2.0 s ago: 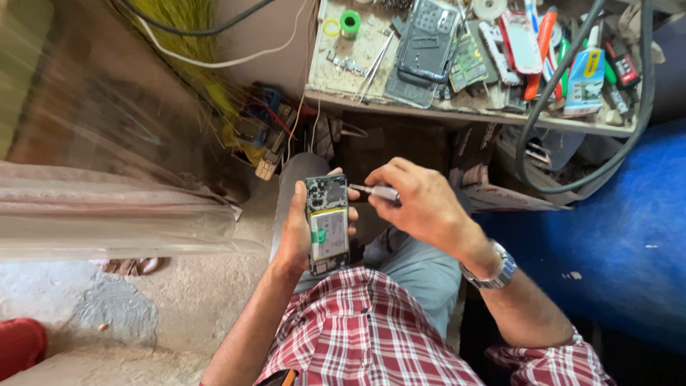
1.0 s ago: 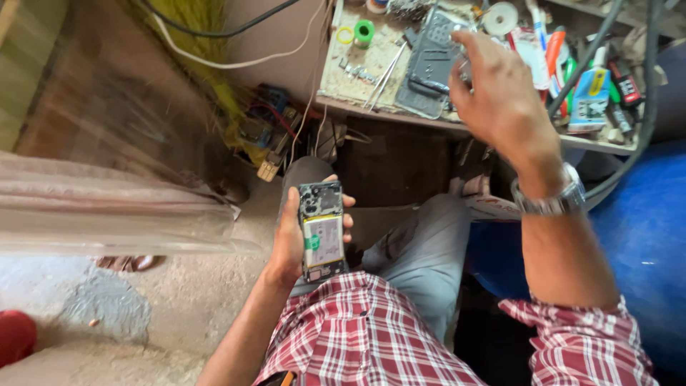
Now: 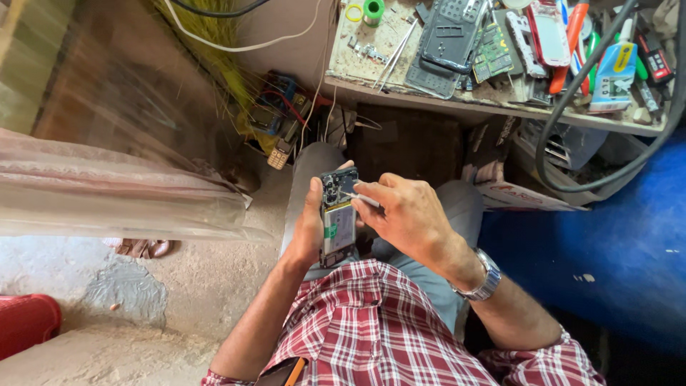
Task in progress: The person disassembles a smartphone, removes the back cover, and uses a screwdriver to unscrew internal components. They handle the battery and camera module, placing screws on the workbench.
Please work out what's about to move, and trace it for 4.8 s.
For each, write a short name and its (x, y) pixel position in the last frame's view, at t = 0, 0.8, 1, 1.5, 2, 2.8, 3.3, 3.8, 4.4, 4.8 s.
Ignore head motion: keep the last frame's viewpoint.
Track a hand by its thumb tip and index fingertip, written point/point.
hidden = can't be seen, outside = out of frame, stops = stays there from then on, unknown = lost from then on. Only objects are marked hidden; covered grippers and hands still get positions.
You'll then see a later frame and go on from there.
small silver precision screwdriver: (364, 199) (354, 204) (357, 197) (361, 191) (375, 186) (475, 53) (420, 117) (362, 184) (355, 191) (343, 189)
left hand: (311, 180)/(348, 167) (320, 185)/(345, 170) (320, 183)/(345, 167) (328, 176)/(352, 162) (327, 169)/(355, 156) (313, 163)/(356, 155) (305, 165)/(348, 156) (309, 161)/(357, 155) (314, 170)/(348, 159) (315, 169)/(342, 157)
right hand: (354, 203)/(359, 189) (349, 209)/(360, 197) (350, 205)/(357, 189) (362, 203)/(362, 172) (362, 192)/(366, 167) (468, 55)/(463, 47) (460, 35)/(459, 29) (351, 192)/(352, 174) (344, 199)/(349, 183) (340, 203)/(347, 180)

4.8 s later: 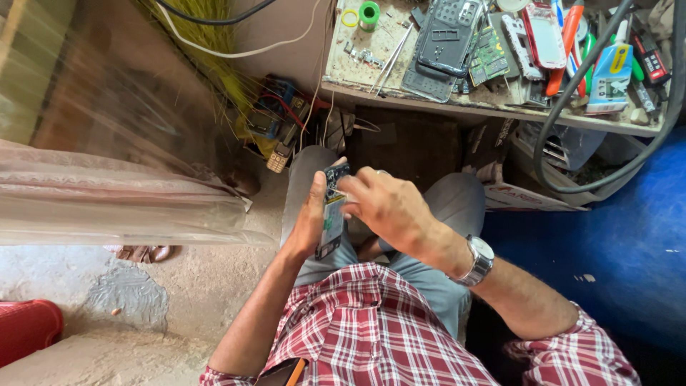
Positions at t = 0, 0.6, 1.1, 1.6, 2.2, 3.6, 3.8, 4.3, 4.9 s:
small silver precision screwdriver: (345, 195) (356, 192) (358, 191) (462, 84) hidden (350, 181) (361, 183) (366, 180) (412, 129)
left hand: (317, 174)/(344, 161) (317, 174)/(346, 162) (317, 173)/(347, 162) (303, 169)/(346, 158) (296, 169)/(342, 158) (316, 177)/(343, 161) (315, 178)/(342, 160) (317, 175)/(346, 159) (307, 168)/(350, 157)
right hand: (342, 209)/(349, 186) (349, 203)/(346, 175) (350, 200)/(350, 184) (459, 86)/(455, 76) (466, 41)/(466, 16) (351, 186)/(353, 174) (354, 193)/(352, 165) (355, 188)/(354, 159) (414, 138)/(412, 125)

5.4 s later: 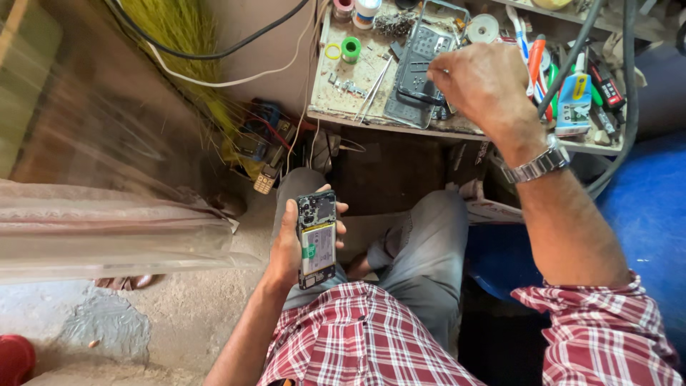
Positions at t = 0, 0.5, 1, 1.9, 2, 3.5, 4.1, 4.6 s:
opened smartphone with exposed battery: (317, 239) (318, 240) (318, 254) (325, 312) (323, 313) (529, 319) (524, 314) (563, 301)
small silver precision screwdriver: (402, 147) (410, 137) (371, 215) (371, 287) (367, 295) (554, 341) (554, 338) (605, 327)
left hand: (287, 200)/(327, 187) (281, 198)/(329, 186) (282, 209)/(330, 194) (312, 283)/(345, 255) (307, 282)/(342, 257) (281, 370)/(274, 339) (304, 353)/(307, 333) (360, 334)/(365, 308)
right hand: (432, 76)/(435, 71) (408, 148)/(409, 125) (359, 218)/(359, 206) (364, 292)/(367, 282) (360, 300)/(360, 289) (543, 353)/(529, 324) (542, 353)/(528, 328) (581, 344)/(573, 322)

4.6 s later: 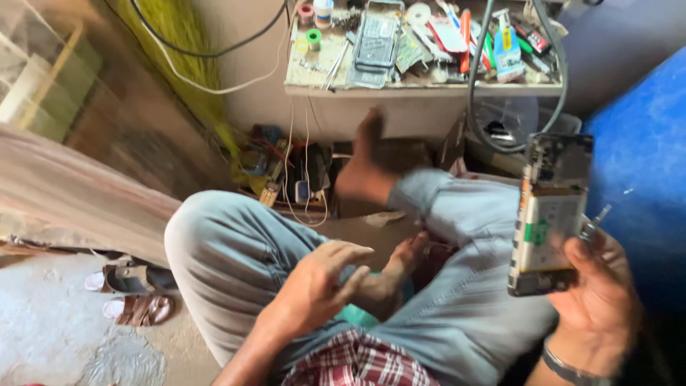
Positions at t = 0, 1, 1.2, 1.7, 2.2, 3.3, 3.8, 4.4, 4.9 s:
opened smartphone with exposed battery: (549, 214) (460, 180) (438, 179) (379, 165) (355, 170) (350, 171) stops
small silver precision screwdriver: (592, 226) (495, 186) (475, 182) (411, 170) (400, 141) (379, 123) (377, 124) (373, 129) (371, 124)
left hand: (366, 274)/(367, 251) (401, 236)/(384, 243) (391, 249)/(373, 272) (349, 134)/(376, 142) (351, 145)/(363, 134) (319, 135)/(362, 136) stops
right hand: (576, 248)/(565, 233) (485, 197)/(475, 191) (461, 191)/(456, 184) (393, 175)/(388, 173) (401, 146)/(397, 131) (372, 126)/(375, 117) (371, 126)/(372, 116) (367, 133)/(371, 126) (370, 130)/(363, 110)

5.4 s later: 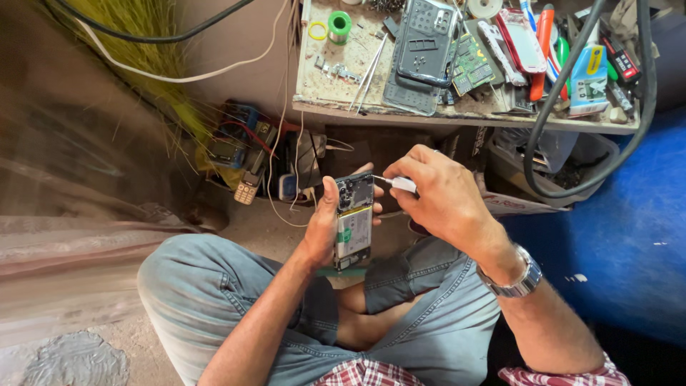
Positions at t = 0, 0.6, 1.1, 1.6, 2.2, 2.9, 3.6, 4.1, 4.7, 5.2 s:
small silver precision screwdriver: (399, 183) (479, 57) (432, 129) (390, 192) (369, 186) (379, 181) (394, 177) (458, 50) (391, 158) (370, 186)
left hand: (324, 179)/(368, 167) (314, 172)/(363, 161) (310, 169)/(362, 160) (307, 170)/(368, 165) (324, 180)/(361, 166) (323, 175)/(361, 164) (316, 169)/(362, 165) (311, 164)/(369, 179) (313, 170)/(364, 172) (319, 173)/(368, 174)
right hand: (396, 192)/(392, 174) (470, 64)/(463, 53) (447, 45)/(447, 35) (380, 193)/(379, 176) (369, 186)/(387, 192) (372, 188)/(375, 161) (387, 182)/(383, 170) (446, 57)/(447, 49) (399, 180)/(398, 152) (360, 188)/(363, 172)

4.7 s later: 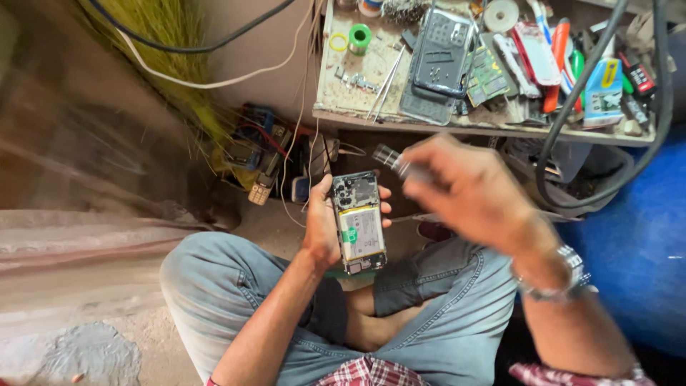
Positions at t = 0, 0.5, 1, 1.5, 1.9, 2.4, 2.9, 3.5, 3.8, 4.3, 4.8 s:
small silver precision screwdriver: (403, 165) (381, 192) (377, 190) (379, 194) (385, 192) (388, 190) (479, 65) (454, 109) (383, 197) (378, 196) (366, 198)
left hand: (326, 175)/(375, 178) (331, 177)/(379, 180) (339, 181)/(377, 192) (340, 184)/(373, 193) (342, 185)/(375, 194) (339, 183)/(377, 195) (335, 176)/(378, 184) (326, 174)/(378, 187) (330, 175)/(379, 185) (332, 179)/(376, 190) (335, 185)/(367, 197)
right hand: (410, 186)/(410, 160) (372, 193)/(375, 178) (371, 192)/(380, 190) (373, 198)/(375, 183) (377, 203)/(375, 171) (381, 201)/(382, 180) (462, 63)/(468, 62) (450, 115)/(445, 83) (372, 202)/(374, 186) (364, 201)/(365, 186) (369, 206)/(370, 195)

